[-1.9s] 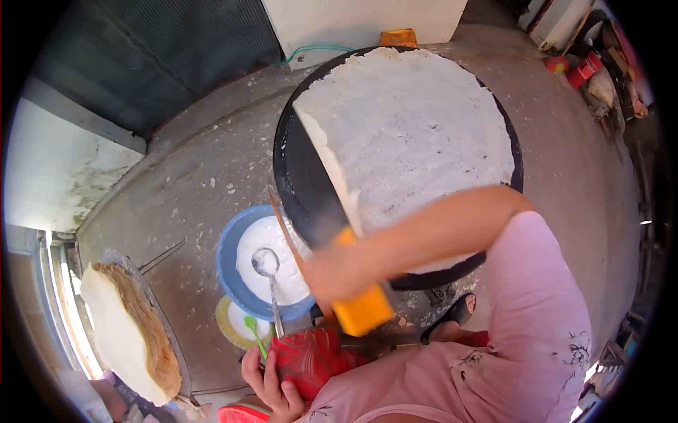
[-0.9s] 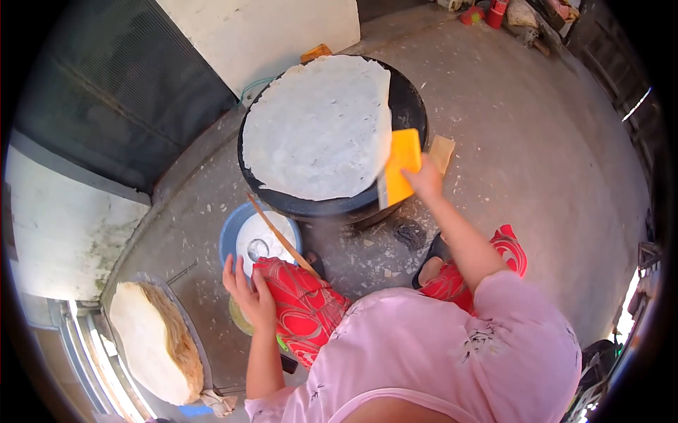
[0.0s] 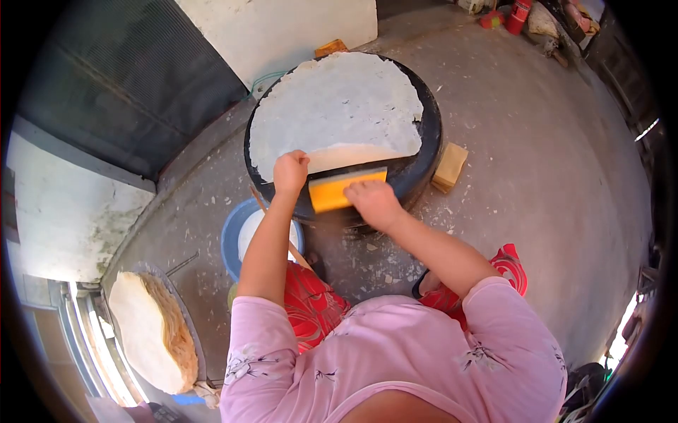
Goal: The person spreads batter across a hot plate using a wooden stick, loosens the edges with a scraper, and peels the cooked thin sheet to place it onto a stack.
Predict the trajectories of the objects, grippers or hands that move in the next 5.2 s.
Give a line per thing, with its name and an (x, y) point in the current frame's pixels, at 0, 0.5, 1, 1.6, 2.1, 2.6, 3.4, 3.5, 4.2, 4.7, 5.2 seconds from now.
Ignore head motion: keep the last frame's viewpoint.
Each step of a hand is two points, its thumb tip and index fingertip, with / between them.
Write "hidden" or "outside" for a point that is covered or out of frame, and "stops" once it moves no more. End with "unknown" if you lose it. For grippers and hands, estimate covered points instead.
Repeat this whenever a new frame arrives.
yellow scraper with metal blade: (343, 190) (315, 172) (312, 163) (406, 168) (414, 214) (413, 214) (318, 134) (283, 128) (157, 304) (231, 239) (307, 196)
thin round cooked sheet: (337, 112) (335, 107) (333, 89) (330, 116) (335, 126) (321, 125) (174, 191) (164, 214) (106, 351) (147, 335) (137, 347)
left hand: (306, 159)/(305, 157) (298, 132)/(295, 130) (298, 79)/(298, 76) (297, 185)/(300, 173) (276, 157)/(274, 162) (267, 171)/(266, 168) (110, 184)/(114, 178) (94, 212)/(97, 209) (112, 389)/(100, 382) (170, 389)/(165, 385) (158, 355)/(151, 351)
right hand: (356, 201)/(355, 196) (323, 174)/(325, 173) (324, 161)/(322, 159) (427, 170)/(416, 157) (439, 226)/(438, 208) (441, 226)/(440, 206) (289, 86)/(296, 51) (248, 81)/(251, 53) (94, 309)/(90, 306) (172, 239)/(158, 225) (260, 184)/(256, 169)

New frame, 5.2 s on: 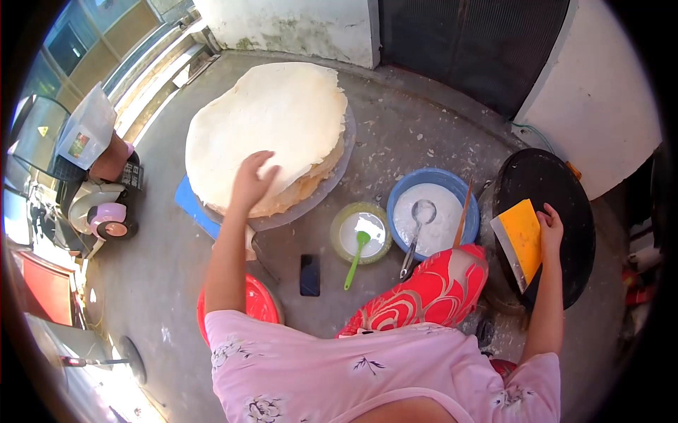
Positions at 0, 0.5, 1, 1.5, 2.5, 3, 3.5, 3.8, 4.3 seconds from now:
yellow scraper with metal blade: (518, 243) (519, 256) (516, 270) (527, 271) (403, 174) (284, 159) stops
left hand: (277, 168)/(273, 156) (283, 158)/(281, 158) (275, 169)/(273, 166) (279, 177)/(261, 169) (373, 211)/(378, 212) (258, 177)/(266, 179) (211, 167)/(214, 165) stops
right hand: (540, 215)/(545, 204) (546, 231)/(549, 220) (545, 247)/(548, 236) (547, 252)/(547, 245) (452, 226)/(448, 207) (508, 240)/(508, 227) (520, 273)/(520, 267) (512, 274)/(512, 269) (508, 268)/(508, 264)

